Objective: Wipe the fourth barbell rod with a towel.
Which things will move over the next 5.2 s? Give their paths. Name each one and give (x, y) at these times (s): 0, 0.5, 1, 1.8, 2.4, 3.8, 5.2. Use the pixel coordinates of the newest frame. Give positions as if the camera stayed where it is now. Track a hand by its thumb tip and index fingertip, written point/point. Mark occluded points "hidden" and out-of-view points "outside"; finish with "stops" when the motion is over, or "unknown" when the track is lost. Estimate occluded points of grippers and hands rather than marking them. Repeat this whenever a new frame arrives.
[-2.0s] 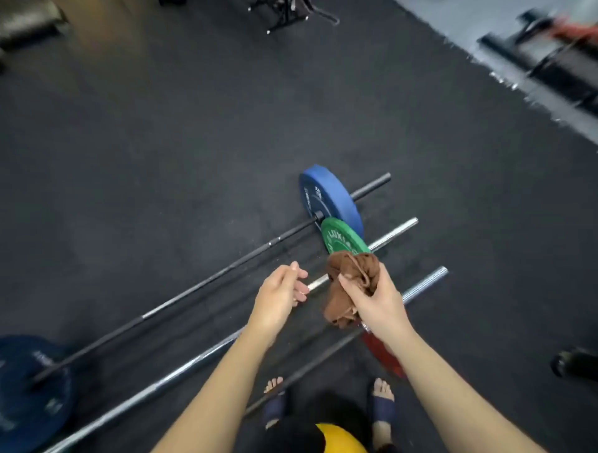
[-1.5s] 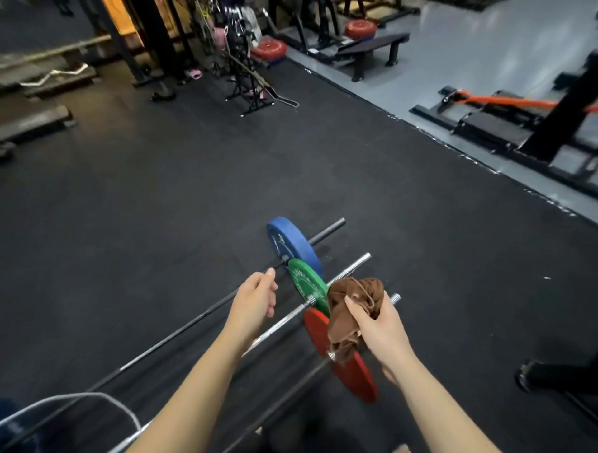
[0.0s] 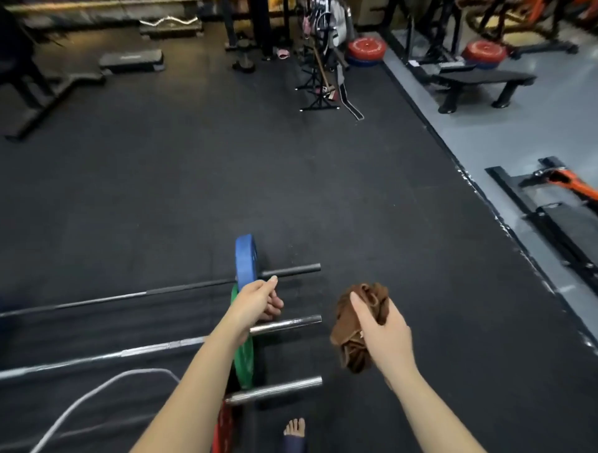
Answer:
brown towel: (358, 324) (384, 221) (356, 213) (296, 247) (265, 273) (276, 274) (285, 273)
left hand: (274, 278)/(274, 296) (302, 230)/(312, 237) (302, 253)/(313, 255) (283, 270)/(285, 272) (266, 275)/(266, 278) (261, 277)/(253, 275) (262, 283)/(254, 274)
right hand: (355, 297)/(357, 301) (377, 211)/(375, 210) (346, 207)/(343, 208) (292, 249)/(293, 247) (266, 275)/(260, 269) (276, 277)/(273, 270) (286, 275)/(282, 268)

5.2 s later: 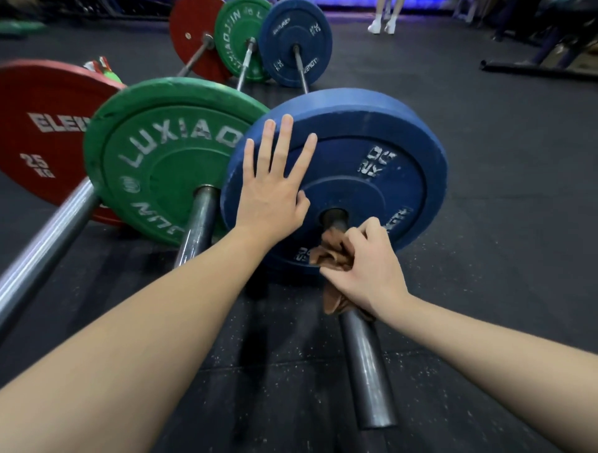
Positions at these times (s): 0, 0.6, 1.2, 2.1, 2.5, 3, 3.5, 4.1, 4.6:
brown towel: (334, 264) (326, 246) (331, 251) (330, 256) (349, 298) (337, 273) (361, 347) (364, 348) (352, 305)
left hand: (297, 191)/(307, 134) (303, 194)/(305, 138) (324, 195)/(292, 132) (309, 201)/(290, 144) (312, 220)/(318, 191) (302, 246)/(318, 222) (337, 255)/(354, 230) stops
right hand: (324, 263)/(351, 256) (320, 240)/(329, 227) (323, 249)/(328, 230) (320, 254)/(332, 237) (339, 298)/(349, 277) (327, 270)/(342, 260) (345, 344)/(357, 319) (349, 345)/(356, 326) (341, 296)/(356, 289)

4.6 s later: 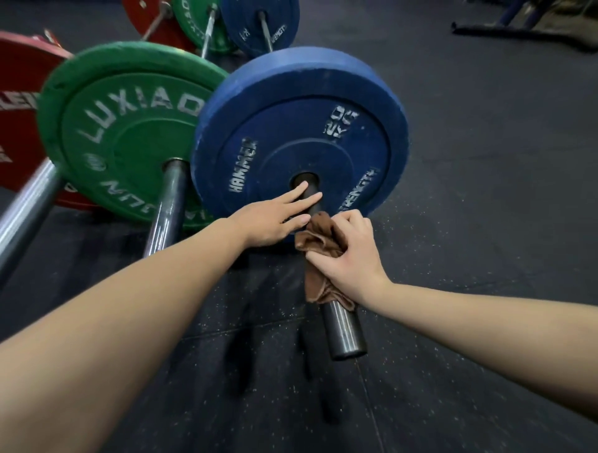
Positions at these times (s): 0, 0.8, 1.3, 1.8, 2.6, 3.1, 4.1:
brown towel: (321, 257) (353, 236) (330, 206) (331, 217) (336, 201) (338, 214) (328, 210)
left hand: (308, 217)/(322, 192) (308, 218)/(311, 183) (318, 225)/(310, 183) (321, 226)/(312, 183) (323, 229)/(310, 184) (319, 229)/(311, 186) (324, 230)/(313, 187)
right hand: (311, 248)/(326, 243) (348, 206)/(360, 220) (323, 199)/(312, 203) (327, 205)/(314, 214) (315, 183)/(321, 209) (318, 214)/(324, 221) (325, 186)/(307, 205)

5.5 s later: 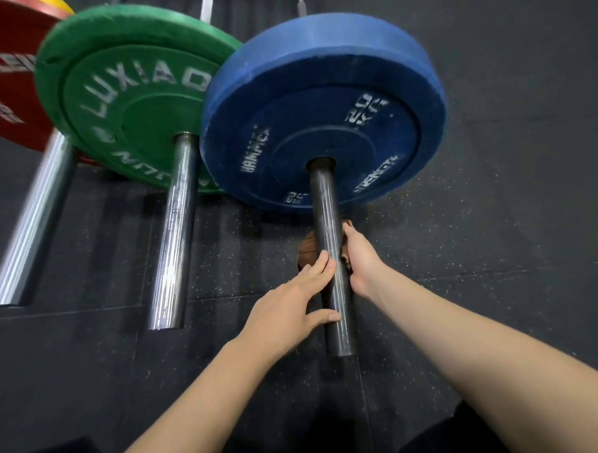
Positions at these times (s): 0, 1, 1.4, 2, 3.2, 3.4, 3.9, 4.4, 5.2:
brown towel: (314, 250) (357, 316) (354, 300) (358, 323) (338, 223) (342, 212) (346, 244) (335, 204) (336, 206)
left hand: (343, 314)/(341, 252) (340, 312)/(340, 253) (343, 312)/(343, 254) (342, 314)/(340, 255) (310, 234)/(311, 218) (315, 226)/(310, 213) (326, 230)/(313, 213) stops
right hand: (343, 224)/(323, 234) (343, 268)/(325, 296) (350, 248)/(320, 276) (351, 271)/(335, 303) (327, 191)/(333, 190) (333, 180)/(333, 181) (345, 212)/(335, 215) (339, 178)/(330, 188) (339, 181)/(332, 188)

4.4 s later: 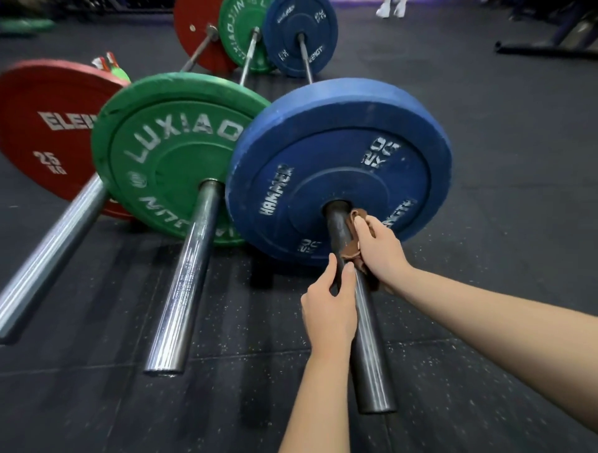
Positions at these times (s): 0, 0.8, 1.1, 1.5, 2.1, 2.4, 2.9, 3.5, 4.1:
brown towel: (355, 243) (356, 245) (373, 301) (357, 253) (383, 336) (370, 308) (393, 326) (289, 271) (313, 241)
left hand: (347, 262)/(332, 250) (347, 265)/(332, 253) (342, 267)/(334, 256) (341, 268)/(333, 256) (343, 268)/(332, 256) (341, 268)/(332, 258) (345, 263)/(346, 264) (300, 263)/(277, 244) (323, 249)/(294, 219)
right hand: (359, 216)/(350, 228) (359, 219)/(351, 228) (369, 267)/(361, 272) (360, 229)/(354, 241) (382, 302)/(367, 301) (376, 282)/(363, 284) (384, 283)/(385, 287) (314, 226)/(315, 243) (349, 238)/(354, 219)

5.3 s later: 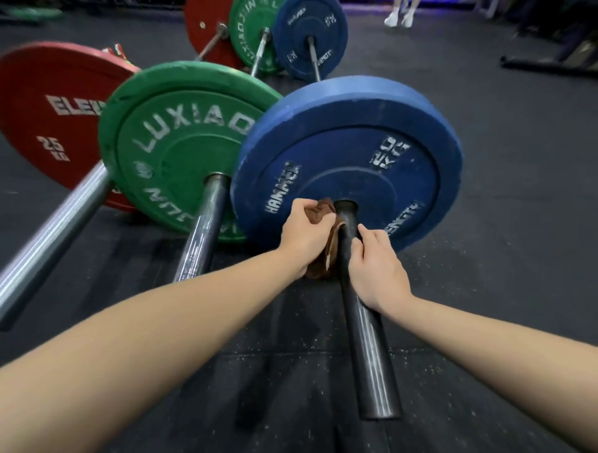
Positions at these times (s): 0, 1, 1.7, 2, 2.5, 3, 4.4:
brown towel: (323, 238) (328, 243) (334, 257) (342, 280) (339, 293) (359, 429) (334, 267)
left hand: (332, 212)/(320, 204) (333, 216)/(331, 212) (341, 225)/(334, 222) (344, 253)/(339, 249) (341, 255)/(334, 274) (349, 371)/(339, 368) (333, 246)/(346, 246)
right hand: (358, 238)/(361, 224) (359, 238)/(361, 225) (357, 240)/(360, 231) (365, 240)/(356, 233) (357, 245)/(357, 237) (364, 242)/(367, 229) (381, 243)/(379, 234)

